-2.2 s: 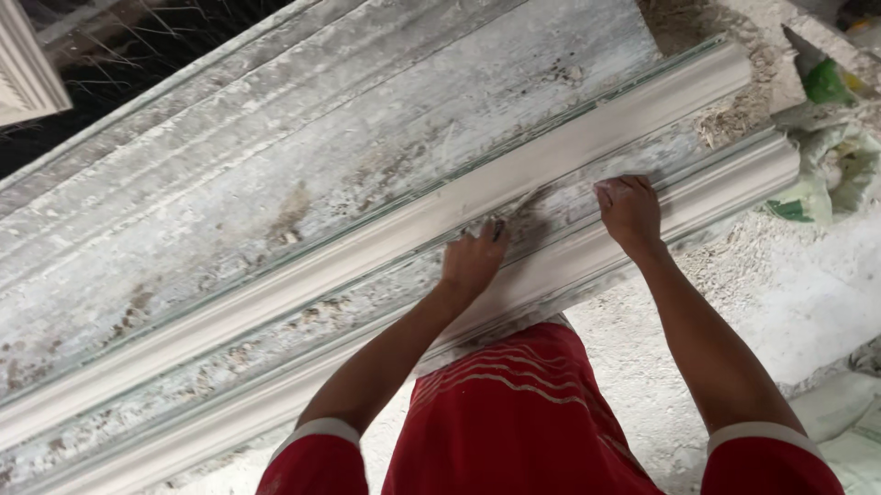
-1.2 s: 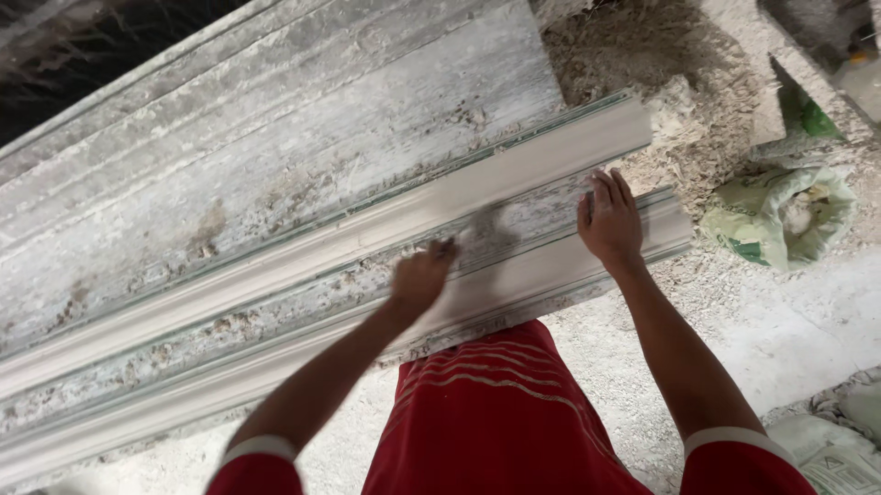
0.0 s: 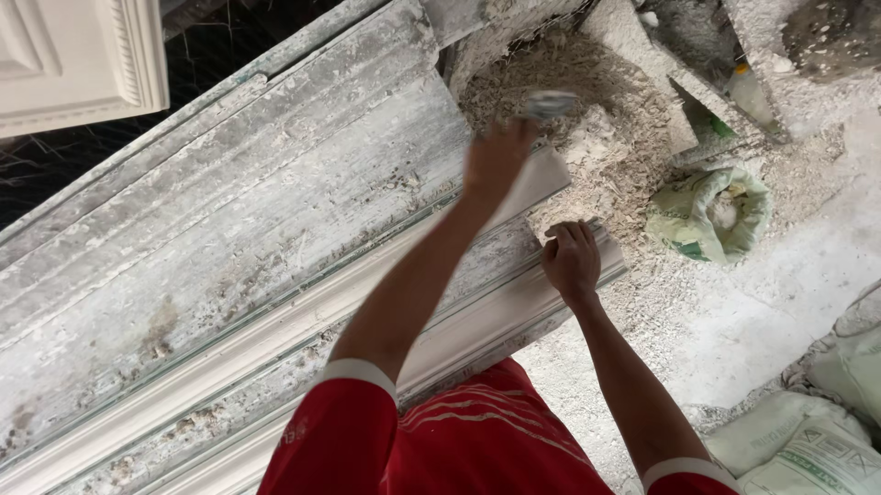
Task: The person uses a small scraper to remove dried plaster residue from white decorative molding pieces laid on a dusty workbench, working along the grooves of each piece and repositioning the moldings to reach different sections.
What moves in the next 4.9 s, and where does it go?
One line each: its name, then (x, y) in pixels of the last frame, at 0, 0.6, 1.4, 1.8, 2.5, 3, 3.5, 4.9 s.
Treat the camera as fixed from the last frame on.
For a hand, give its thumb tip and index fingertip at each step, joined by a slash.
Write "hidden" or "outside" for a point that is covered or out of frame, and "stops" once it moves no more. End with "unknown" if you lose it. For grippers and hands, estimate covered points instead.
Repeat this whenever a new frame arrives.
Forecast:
small metal scraper: (540, 110) (470, 125) (342, 378) outside outside outside outside outside
left hand: (516, 138)/(528, 111) (460, 133)/(470, 140) (361, 405)/(344, 395) outside outside outside outside outside
right hand: (558, 238)/(551, 233) (558, 243)/(552, 239) (470, 271)/(469, 264) (260, 456)/(257, 452) outside outside outside outside

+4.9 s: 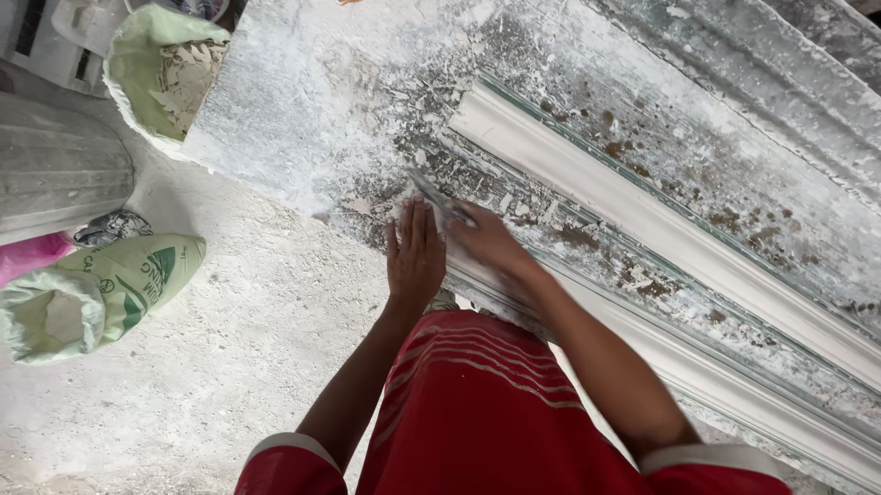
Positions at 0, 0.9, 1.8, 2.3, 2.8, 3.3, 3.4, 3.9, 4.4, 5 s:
small metal scraper: (440, 201) (471, 214) (413, 171) (536, 246) (575, 268) (585, 294) (587, 294) (589, 295) (529, 259) (622, 311)
left hand: (440, 234)/(426, 204) (449, 234)/(455, 212) (398, 177)/(402, 157) (517, 243)/(528, 230) (560, 268)/(567, 266) (549, 278)/(578, 287) (549, 278)/(576, 283) (557, 281)/(568, 280) (502, 246)/(529, 253) (590, 295)/(593, 291)
right hand: (451, 226)/(449, 222) (524, 293)/(519, 276) (614, 338)/(672, 355) (611, 344)/(679, 363) (609, 345)/(673, 367) (609, 345)/(670, 364) (609, 347)/(669, 366) (608, 346)/(665, 366) (604, 345)/(665, 365) (617, 342)/(679, 361)

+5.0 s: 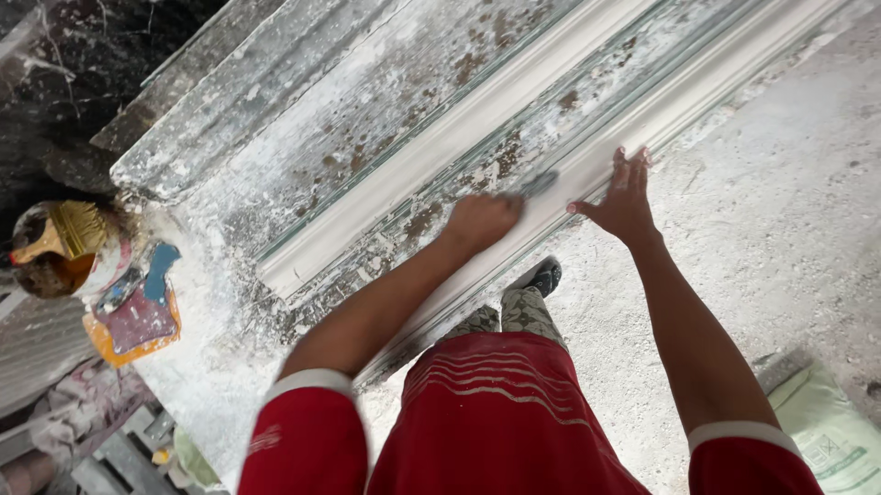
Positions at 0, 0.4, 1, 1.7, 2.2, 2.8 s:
small metal scraper: (529, 190) (475, 230) (479, 219) (666, 60) (511, 179) (582, 139)
left hand: (498, 216)/(498, 210) (453, 251)/(467, 227) (480, 230)/(478, 217) (650, 77)/(642, 80) (511, 194)/(493, 181) (552, 166)/(569, 140)
right hand: (560, 206)/(621, 140) (556, 205)/(622, 143) (558, 213)/(618, 149) (579, 214)/(607, 165) (668, 118)/(740, 47) (672, 117)/(737, 51)

